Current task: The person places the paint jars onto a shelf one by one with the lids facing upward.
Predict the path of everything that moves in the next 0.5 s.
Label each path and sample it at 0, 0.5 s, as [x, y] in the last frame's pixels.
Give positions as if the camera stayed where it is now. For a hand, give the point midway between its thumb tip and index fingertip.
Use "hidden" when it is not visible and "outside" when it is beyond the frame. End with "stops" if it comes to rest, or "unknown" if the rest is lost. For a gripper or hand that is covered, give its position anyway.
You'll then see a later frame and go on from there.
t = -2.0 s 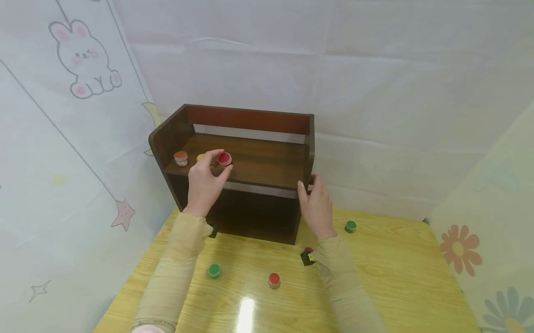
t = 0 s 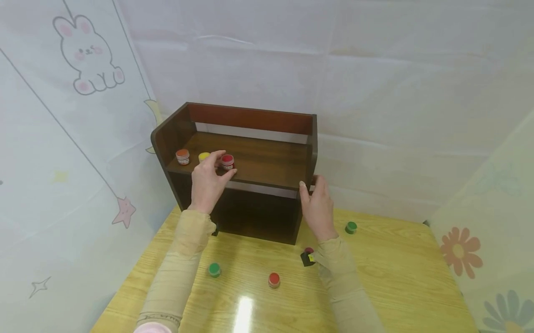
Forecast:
left hand: [236, 161] [223, 148]

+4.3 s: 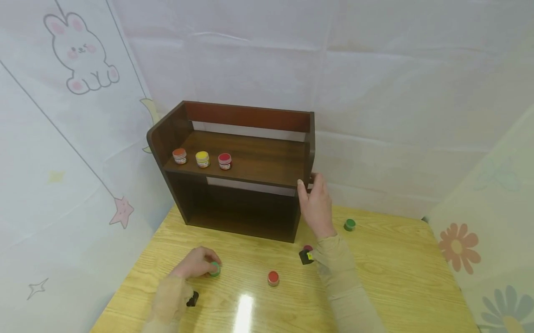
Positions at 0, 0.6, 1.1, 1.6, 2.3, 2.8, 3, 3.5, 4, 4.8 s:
paint jar with light green lid: [214, 269] [215, 268] [215, 266] [216, 260] [221, 244] [225, 238] [225, 236] [228, 230] [232, 223] [236, 208]
left hand: [223, 269] [224, 272] [224, 274] [226, 265] [232, 246] [236, 240] [238, 238] [240, 229] [240, 224] [244, 209]

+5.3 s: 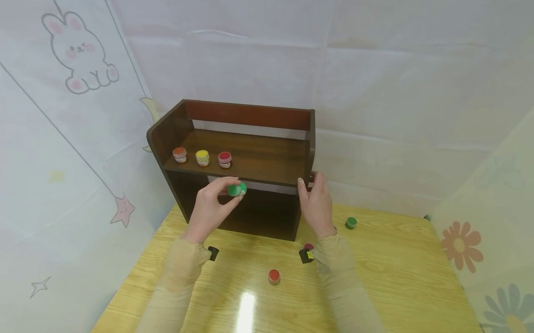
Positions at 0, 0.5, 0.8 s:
paint jar with light green lid: [238, 190] [236, 174] [239, 165]
left hand: [246, 191] [245, 176] [247, 166]

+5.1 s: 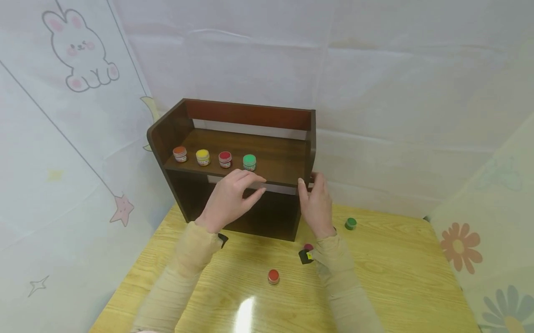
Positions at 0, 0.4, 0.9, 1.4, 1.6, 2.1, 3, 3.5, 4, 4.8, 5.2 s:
paint jar with bright red lid: [274, 277] [274, 277] [274, 277] [274, 277] [274, 277] [274, 277] [273, 276] [273, 276] [271, 270] [272, 256] [271, 248]
left hand: [269, 187] [272, 204] [273, 220] [272, 237] [273, 245] [280, 263] [281, 280] [281, 281] [280, 275] [283, 259] [283, 252]

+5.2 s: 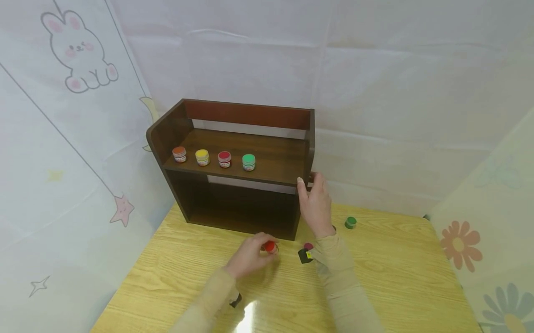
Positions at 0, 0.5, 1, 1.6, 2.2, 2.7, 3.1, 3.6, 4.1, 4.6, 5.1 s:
paint jar with bright red lid: [271, 247] [270, 243] [265, 236] [262, 219] [262, 206] [268, 198] [269, 190] [272, 175] [272, 167] [276, 162] [276, 164]
left hand: [283, 251] [281, 246] [278, 239] [273, 221] [274, 209] [279, 201] [281, 192] [282, 177] [283, 169] [286, 163] [286, 164]

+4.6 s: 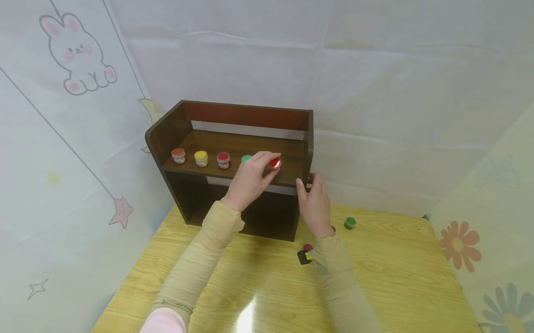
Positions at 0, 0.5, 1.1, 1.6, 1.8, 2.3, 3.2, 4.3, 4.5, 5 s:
left hand: [284, 164] [285, 165] [285, 166] [285, 166] [285, 166] [283, 166] [288, 208] [316, 242] [324, 245] [321, 253]

